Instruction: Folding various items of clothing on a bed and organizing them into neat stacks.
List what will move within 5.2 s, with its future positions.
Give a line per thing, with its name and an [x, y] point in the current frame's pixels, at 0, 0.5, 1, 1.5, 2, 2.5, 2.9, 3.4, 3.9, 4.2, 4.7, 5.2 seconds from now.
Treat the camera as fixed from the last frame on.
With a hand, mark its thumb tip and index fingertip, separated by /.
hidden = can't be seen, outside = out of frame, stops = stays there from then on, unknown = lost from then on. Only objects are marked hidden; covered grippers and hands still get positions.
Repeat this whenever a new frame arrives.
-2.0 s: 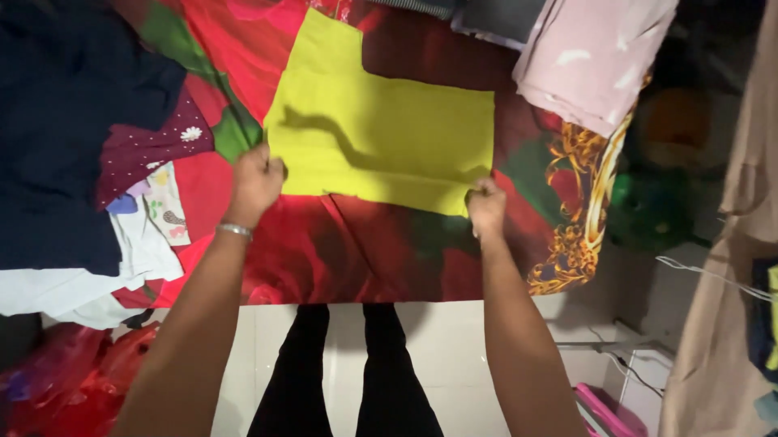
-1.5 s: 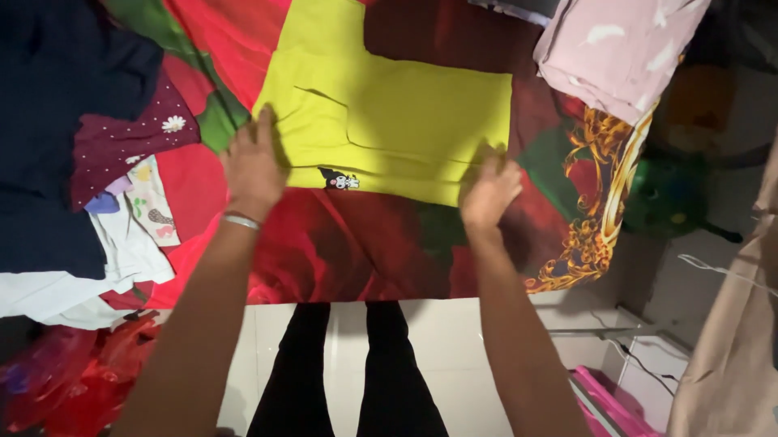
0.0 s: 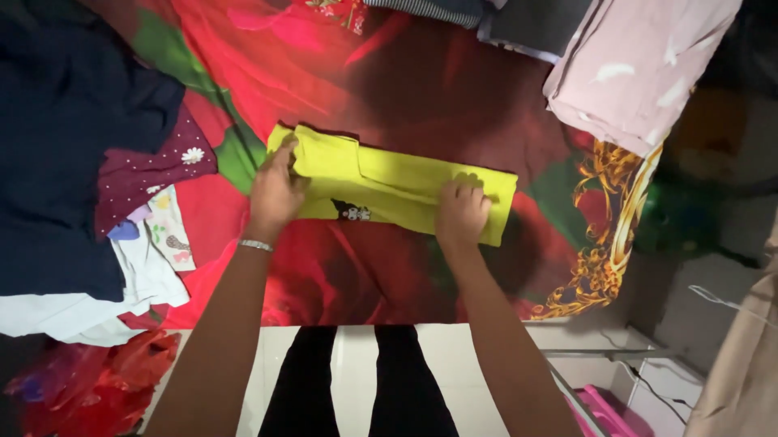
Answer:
yellow-green child's T-shirt: [389, 188] [392, 186] [381, 185] [326, 174] [298, 172] [349, 166] [429, 148] [447, 110] [464, 91] [524, 80] [582, 17] outside
folded dark gray cloth: [537, 24] [537, 24] [537, 24] [537, 24] [537, 24] [537, 24] [537, 24] [537, 24] outside [616, 6] [633, 30] [633, 30]
left hand: [305, 177]/[296, 144] [320, 170]/[297, 130] [381, 216]/[377, 165] [305, 173]/[293, 147] [272, 144]/[332, 163] [344, 138]/[361, 136] [426, 122]/[411, 107] [430, 112]/[418, 78] [441, 98]/[435, 67] [492, 87]/[488, 56] [542, 30]/outside [498, 24]/outside
right hand: [454, 189]/[454, 189] [453, 200]/[459, 190] [458, 193]/[486, 189] [359, 168]/[399, 148] [325, 201]/[323, 187] [383, 155]/[394, 143] [429, 182]/[436, 144] [501, 65]/[514, 70] [532, 28]/[554, 21] [623, 34]/[653, 17] [563, 41]/[562, 39] [538, 6]/outside

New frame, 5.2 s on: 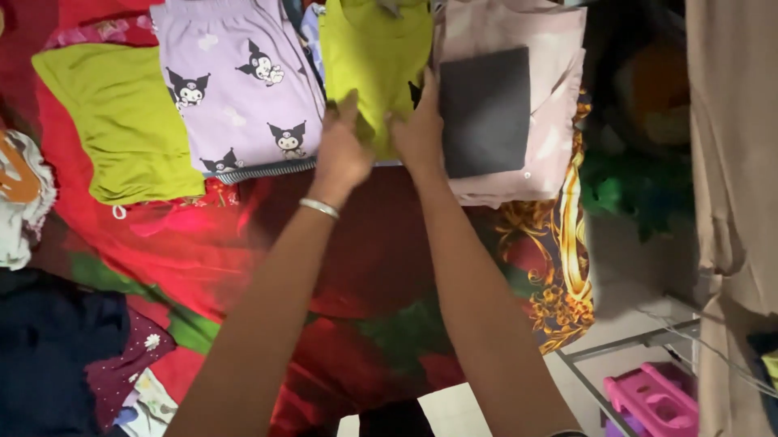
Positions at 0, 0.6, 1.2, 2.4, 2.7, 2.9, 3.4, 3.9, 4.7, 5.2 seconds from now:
yellow-green child's T-shirt: [379, 67] [378, 87] stops
navy blue T-shirt: [51, 364] [51, 364] [51, 364] [17, 435] [105, 407] [98, 430] outside outside outside outside
black hanger with metal hook: outside outside outside outside [81, 302] [164, 269] [201, 259] [173, 295] [148, 273] [240, 269]
left hand: [363, 142]/[353, 89] [268, 208]/[259, 187] [93, 342]/[71, 324] [37, 355]/[66, 363] [39, 320]/[71, 328] [144, 283]/[168, 280] [266, 300]/[267, 298] [178, 334]/[211, 311] [157, 374]/[107, 346] [181, 335]/[164, 316]
right hand: [392, 114]/[423, 64] [285, 183]/[289, 157] [66, 302]/[90, 259] [144, 348]/[133, 325] [286, 337]/[292, 325] [237, 339]/[254, 308] [256, 349]/[248, 317] [199, 360]/[205, 332] [210, 343]/[214, 333] [308, 369]/[313, 338]

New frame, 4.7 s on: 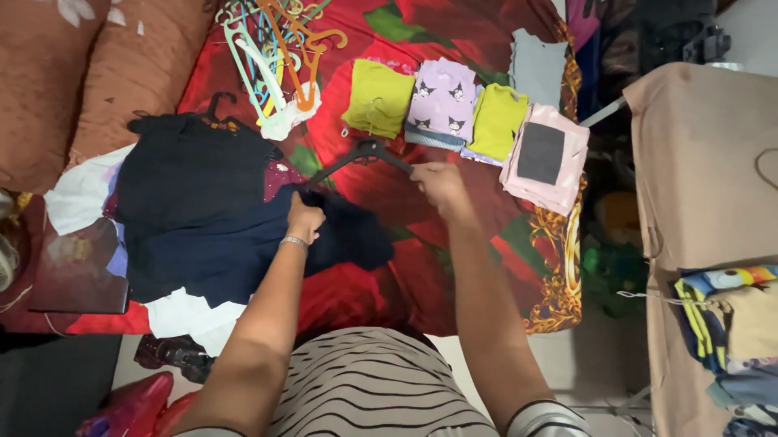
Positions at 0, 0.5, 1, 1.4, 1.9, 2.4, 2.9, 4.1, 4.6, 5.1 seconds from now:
navy blue T-shirt: [249, 249] [254, 251] [247, 255] [257, 253] [232, 248] [220, 216] [220, 216] [457, 286] [565, 360] [581, 346]
black hanger with metal hook: [368, 149] [382, 189] [411, 222] [415, 199] [344, 153] [310, 109] [262, 61] hidden hidden hidden
left hand: [325, 215]/[297, 193] [329, 213]/[319, 202] [358, 226]/[353, 228] [363, 220]/[360, 221] [339, 208]/[339, 203] [312, 189]/[307, 169] [298, 198]/[295, 176] [465, 246]/[471, 239] [554, 301]/[561, 286] [521, 264]/[523, 254]
right hand: [413, 172]/[412, 173] [432, 228]/[434, 220] [380, 228]/[370, 204] [380, 209]/[376, 205] [331, 196]/[324, 185] [307, 185]/[309, 181] [316, 184]/[314, 176] [480, 271]/[479, 256] [571, 355]/[570, 348] [601, 346]/[596, 352]

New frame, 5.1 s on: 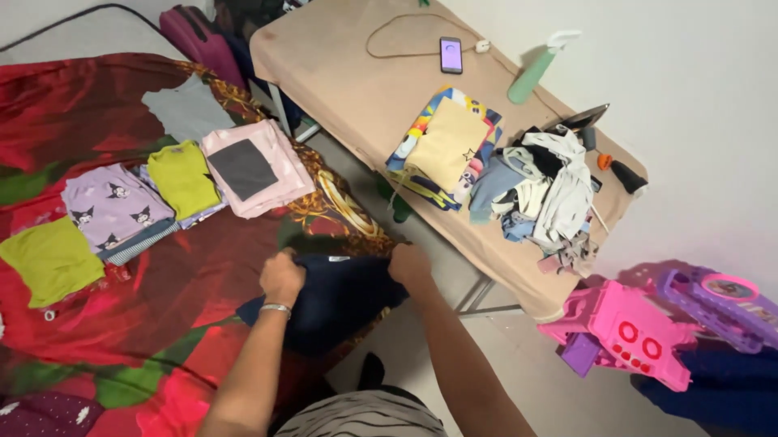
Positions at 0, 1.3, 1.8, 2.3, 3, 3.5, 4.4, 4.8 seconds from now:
navy blue T-shirt: [334, 301] [359, 232] [370, 188] [316, 202] [260, 356] [217, 320] [226, 307] [236, 320]
left hand: [295, 267]/[294, 256] [357, 196]/[354, 184] [340, 172]/[337, 166] [296, 229]/[275, 211] [228, 372]/[212, 350] [161, 338]/[155, 338] [247, 391]/[247, 401] [230, 417]/[242, 421]
right hand: [398, 263]/[400, 271] [369, 203]/[368, 207] [353, 174]/[353, 175] [306, 171]/[307, 165] [283, 282]/[290, 270] [259, 225]/[252, 216] [342, 309]/[345, 300] [357, 290]/[357, 283]

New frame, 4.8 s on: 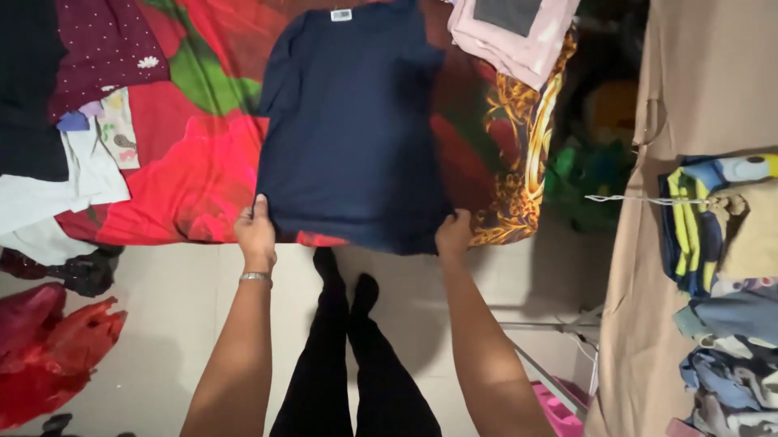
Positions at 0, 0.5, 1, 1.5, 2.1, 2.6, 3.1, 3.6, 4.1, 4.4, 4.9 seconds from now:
navy blue T-shirt: [353, 131] [359, 142] [371, 133] [381, 134] [377, 143] [379, 124] [381, 132] [384, 132] [374, 135] [372, 133] [347, 119]
left hand: [259, 198]/[265, 212] [282, 239]/[280, 230] [285, 142]/[265, 133] [238, 100]/[242, 102] [257, 98]/[259, 92] [272, 3]/[279, 21] [323, 156]/[315, 139] [338, 259]/[328, 256] [377, 236]/[372, 230] [419, 191]/[399, 182] [356, 164]/[357, 165]
right hand: [453, 215]/[457, 209] [425, 218]/[429, 200] [285, 189]/[299, 175] [310, 191]/[309, 193] [326, 197]/[332, 190] [350, 165]/[348, 171] [338, 204]/[365, 188] [347, 231]/[354, 216] [417, 220]/[422, 211] [419, 211]/[433, 205] [364, 220]/[363, 201]

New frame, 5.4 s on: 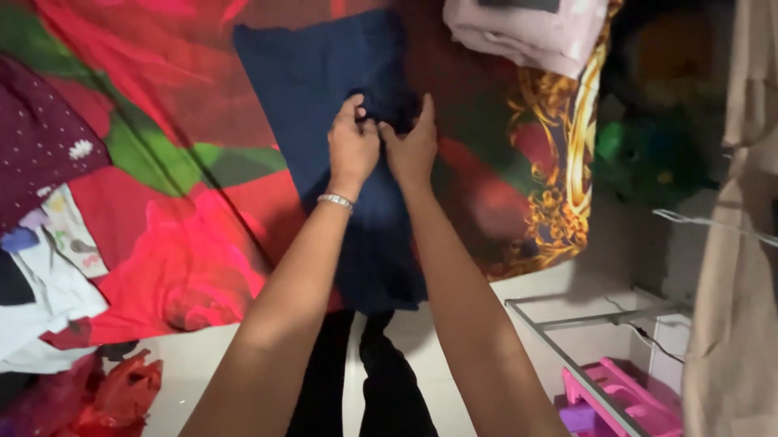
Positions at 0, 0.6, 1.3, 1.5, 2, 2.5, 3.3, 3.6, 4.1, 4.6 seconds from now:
navy blue T-shirt: [359, 164] [333, 173] [325, 165] [333, 165] [344, 167] [351, 180] [328, 131] [331, 115] [334, 116] [330, 109]
left hand: [367, 119]/[360, 96] [310, 86]/[296, 83] [295, 61]/[277, 45] [321, 100]/[307, 64] [382, 249]/[374, 217] [379, 266]/[331, 259] [299, 133]/[305, 139] [262, 54]/[280, 69] [309, 101]/[268, 32] [316, 86]/[283, 44]
right hand: [383, 122]/[431, 94] [300, 129]/[316, 108] [336, 107]/[348, 94] [346, 125]/[360, 82] [383, 263]/[395, 257] [397, 272]/[414, 260] [355, 116]/[374, 107] [337, 53]/[341, 44] [327, 82]/[329, 50] [323, 86]/[347, 86]

